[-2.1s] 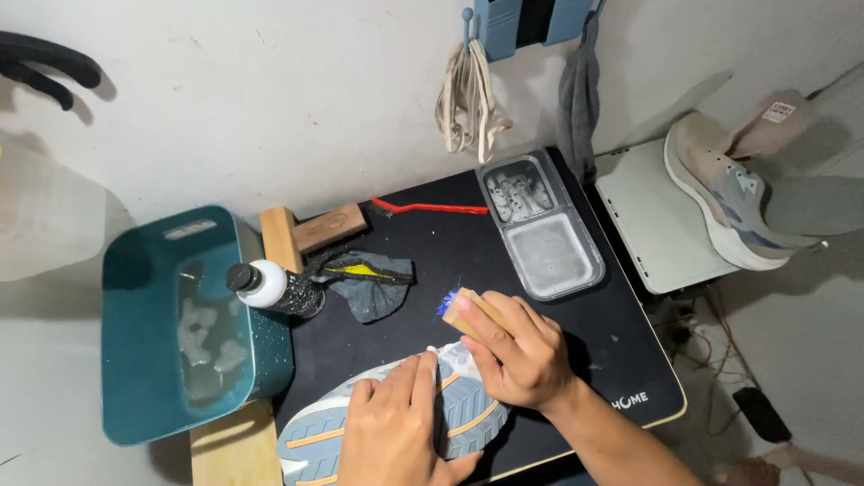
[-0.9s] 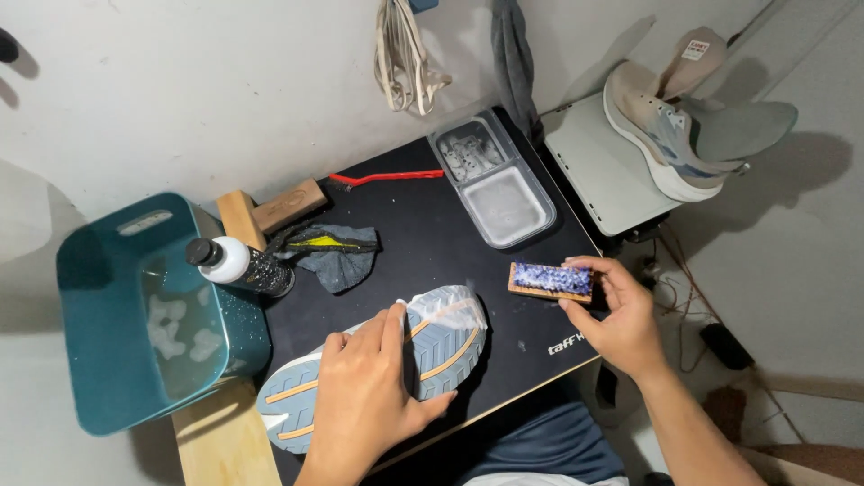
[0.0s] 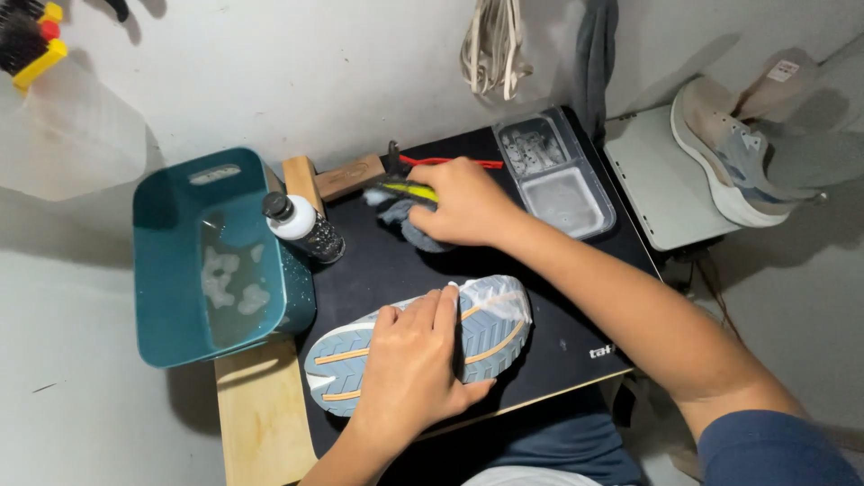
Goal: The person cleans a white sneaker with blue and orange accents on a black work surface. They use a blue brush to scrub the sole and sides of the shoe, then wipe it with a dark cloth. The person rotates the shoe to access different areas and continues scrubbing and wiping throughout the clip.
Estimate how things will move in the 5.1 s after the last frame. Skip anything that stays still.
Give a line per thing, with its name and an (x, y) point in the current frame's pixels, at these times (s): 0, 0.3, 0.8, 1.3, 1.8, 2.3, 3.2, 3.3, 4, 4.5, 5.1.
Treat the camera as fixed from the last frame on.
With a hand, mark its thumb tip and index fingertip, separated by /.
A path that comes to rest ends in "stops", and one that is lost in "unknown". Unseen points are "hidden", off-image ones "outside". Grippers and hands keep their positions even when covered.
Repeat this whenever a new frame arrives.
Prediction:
white sneaker with blue and orange sole: (417, 346) (414, 354) (427, 349) (426, 354) (426, 355) (424, 353) (430, 353) (433, 352) (432, 350) (437, 355) (444, 354)
dark gray cloth with yellow stripe: (406, 209) (482, 283) (537, 312) (482, 286) (493, 285) (503, 269) (509, 308) (519, 324) (526, 311) (499, 340) (532, 365)
left hand: (487, 385)/(447, 294) (488, 384)/(449, 308) (495, 388)/(457, 298) (495, 377)/(457, 325) (497, 382)/(472, 329) (501, 384)/(452, 288) (499, 381)/(454, 295) (503, 381)/(456, 295) (497, 389)/(456, 297) (527, 391)/(457, 304) (521, 396)/(509, 371)
right hand: (416, 210)/(409, 198) (496, 317)/(484, 267) (534, 343)/(556, 347) (491, 306)/(474, 270) (492, 325)/(486, 275) (490, 289)/(508, 267) (506, 336)/(508, 296) (514, 348)/(515, 314) (518, 340)/(520, 306) (494, 364)/(485, 332) (546, 403)/(527, 356)

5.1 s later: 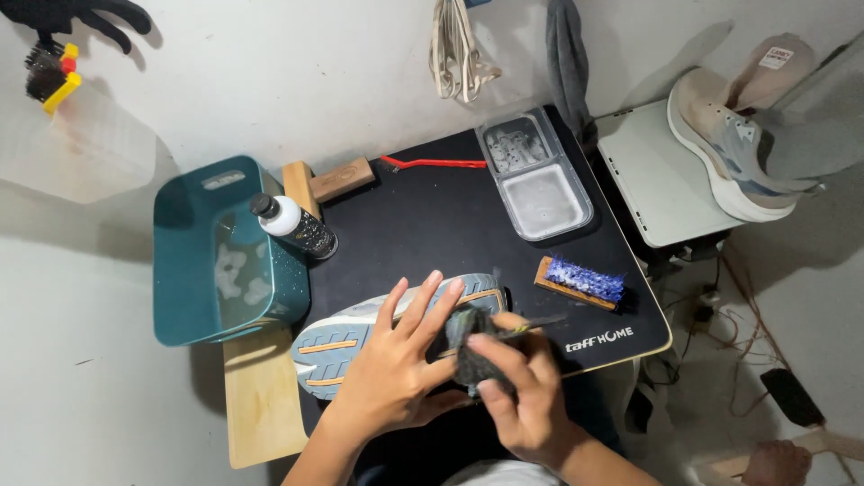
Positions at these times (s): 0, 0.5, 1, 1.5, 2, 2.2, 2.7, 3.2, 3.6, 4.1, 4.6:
white sneaker with blue and orange sole: (400, 337) (401, 341) (400, 345) (400, 348) (397, 341) (398, 340) (400, 335) (405, 333) (406, 331) (378, 356) (372, 364)
dark gray cloth with yellow stripe: (481, 350) (457, 352) (487, 368) (507, 323) (475, 337) (494, 349) (493, 343) (497, 388) (499, 389) (501, 386) (501, 380)
left hand: (471, 379)/(459, 355) (467, 381)/(432, 384) (431, 386)/(395, 334) (394, 385)/(375, 341) (403, 379)/(376, 325) (403, 377)/(377, 324) (399, 371)/(378, 319) (398, 371)/(379, 319) (402, 372)/(377, 323) (378, 402)/(343, 351) (435, 370)/(397, 328)
right hand: (489, 385)/(475, 341) (445, 375)/(457, 352) (466, 378)/(481, 358) (511, 345)/(514, 299) (465, 347)/(472, 325) (485, 358)/(484, 336) (486, 354)/(489, 328) (501, 397)/(493, 379) (500, 402)/(494, 381) (497, 398)/(492, 377) (495, 390)/(492, 369)

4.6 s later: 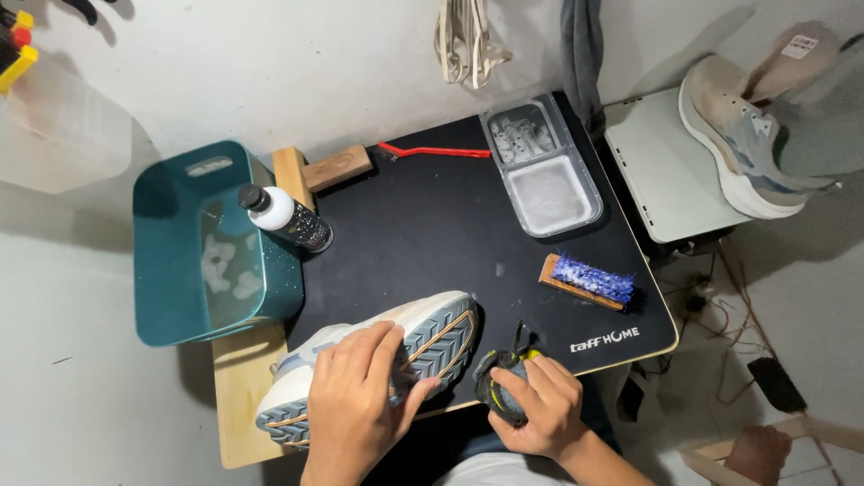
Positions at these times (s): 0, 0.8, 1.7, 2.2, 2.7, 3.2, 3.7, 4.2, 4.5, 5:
white sneaker with blue and orange sole: (370, 369) (363, 366) (351, 373) (370, 367) (378, 349) (357, 377) (354, 389) (363, 372) (380, 366) (375, 370)
dark gray cloth with yellow stripe: (505, 382) (446, 361) (459, 370) (470, 379) (491, 381) (490, 384) (475, 380) (397, 412) (439, 386) (418, 441)
left hand: (437, 374)/(397, 330) (420, 376)/(395, 327) (411, 397)/(379, 336) (347, 422)/(329, 374) (358, 406)/(339, 365) (363, 442)/(314, 371) (348, 450)/(315, 419) (353, 471)/(337, 395) (346, 407)/(345, 398) (359, 453)/(346, 403)
right hand: (499, 393)/(495, 371) (452, 377)/(428, 350) (456, 390)/(451, 364) (467, 391)/(461, 365) (497, 381)/(492, 359) (496, 384)/(490, 359) (479, 379)/(471, 359) (410, 419)/(387, 401) (452, 392)/(432, 374) (415, 452)/(398, 437)

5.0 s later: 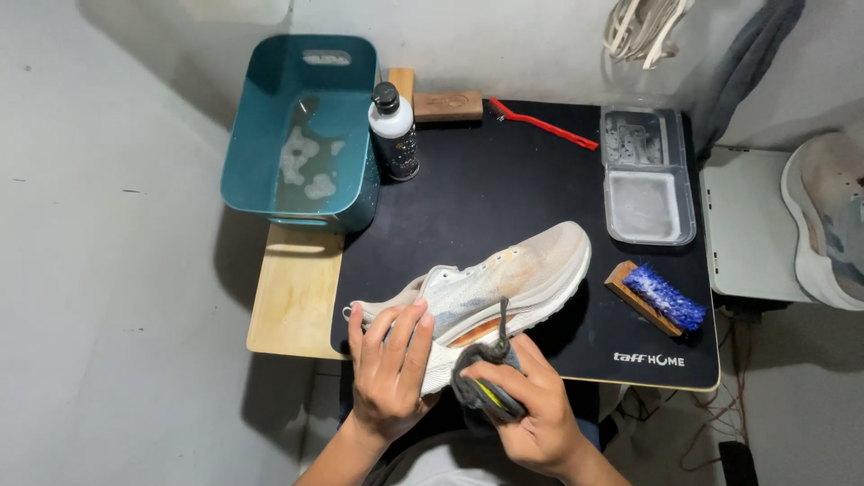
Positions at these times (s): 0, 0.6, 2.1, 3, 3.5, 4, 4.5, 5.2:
white sneaker with blue and orange sole: (470, 302) (452, 273) (449, 297) (476, 280) (473, 317) (474, 308) (475, 311) (502, 305)
dark gray cloth with yellow stripe: (487, 382) (552, 368) (556, 368) (558, 374) (561, 361) (470, 339) (462, 356) (586, 368)
left hand: (435, 371)/(428, 323) (462, 330)/(453, 297) (460, 348)/(453, 280) (451, 335)/(437, 269) (446, 309)/(476, 283) (454, 299)/(471, 265) (459, 308)/(473, 273) (475, 355)/(473, 257)
right hand: (483, 390)/(466, 372) (549, 358)/(542, 344) (550, 360)/(541, 345) (562, 361)/(551, 349) (572, 352)/(565, 335) (473, 365)/(467, 343) (466, 372)/(471, 364) (588, 351)/(576, 338)

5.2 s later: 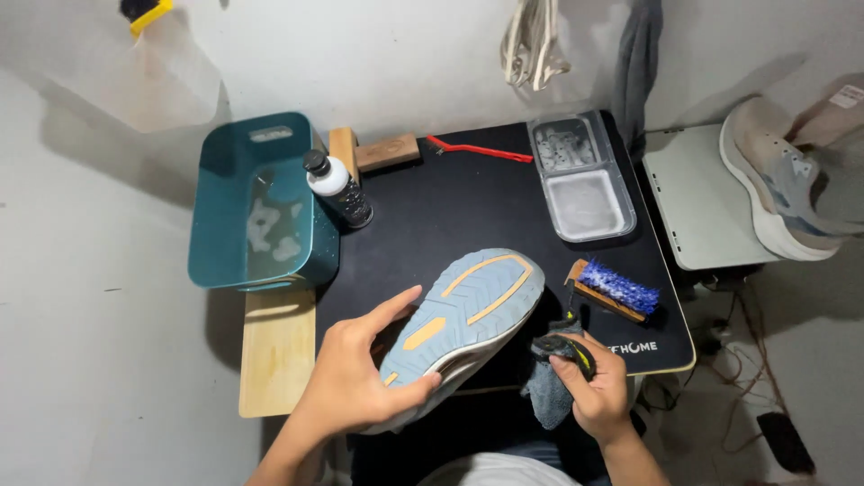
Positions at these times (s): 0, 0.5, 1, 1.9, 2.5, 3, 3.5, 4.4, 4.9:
white sneaker with blue and orange sole: (452, 328) (428, 303) (419, 311) (453, 333) (441, 338) (445, 318) (437, 325) (450, 323) (433, 325)
left hand: (434, 380)/(419, 289) (435, 350)/(442, 331) (403, 366)/(361, 301) (412, 390)/(378, 364) (379, 357)/(400, 359) (402, 353)/(417, 307) (399, 388)/(387, 307) (430, 375)/(395, 299) (407, 379)/(391, 314)

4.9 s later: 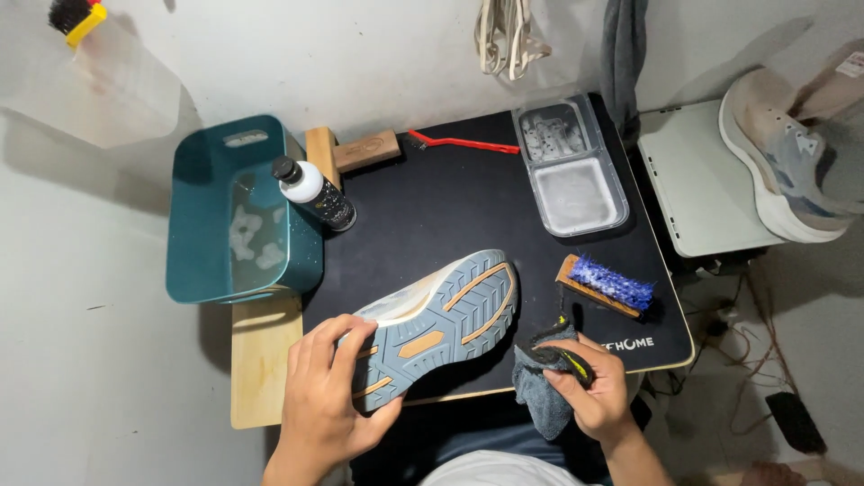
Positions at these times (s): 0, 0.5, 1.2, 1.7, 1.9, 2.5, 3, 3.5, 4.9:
white sneaker with blue and orange sole: (416, 335) (387, 355) (366, 358) (367, 354) (381, 343) (423, 333) (416, 323) (425, 321) (418, 308)
wooden brush with blue bristles: (605, 285) (605, 285) (605, 285) (605, 285) (605, 285) (611, 286) (668, 300) (638, 287) (584, 156)
dark gray cloth with yellow stripe: (549, 379) (551, 384) (459, 205) (394, 196) stops
left hand: (392, 391)/(369, 326) (361, 412)/(329, 352) (371, 401)/(323, 349) (371, 398)/(320, 347) (375, 391)/(324, 341) (429, 380)/(406, 320) (422, 368)/(410, 313) (429, 368)/(412, 308) (428, 361)/(421, 283)
right hand: (550, 368)/(537, 351) (550, 368)/(537, 353) (423, 168)/(430, 121) (472, 315)/(466, 289) (627, 314)/(643, 294) (619, 315)/(647, 295) (705, 297)/(695, 271) (672, 273)/(640, 258) (582, 172)/(598, 126)

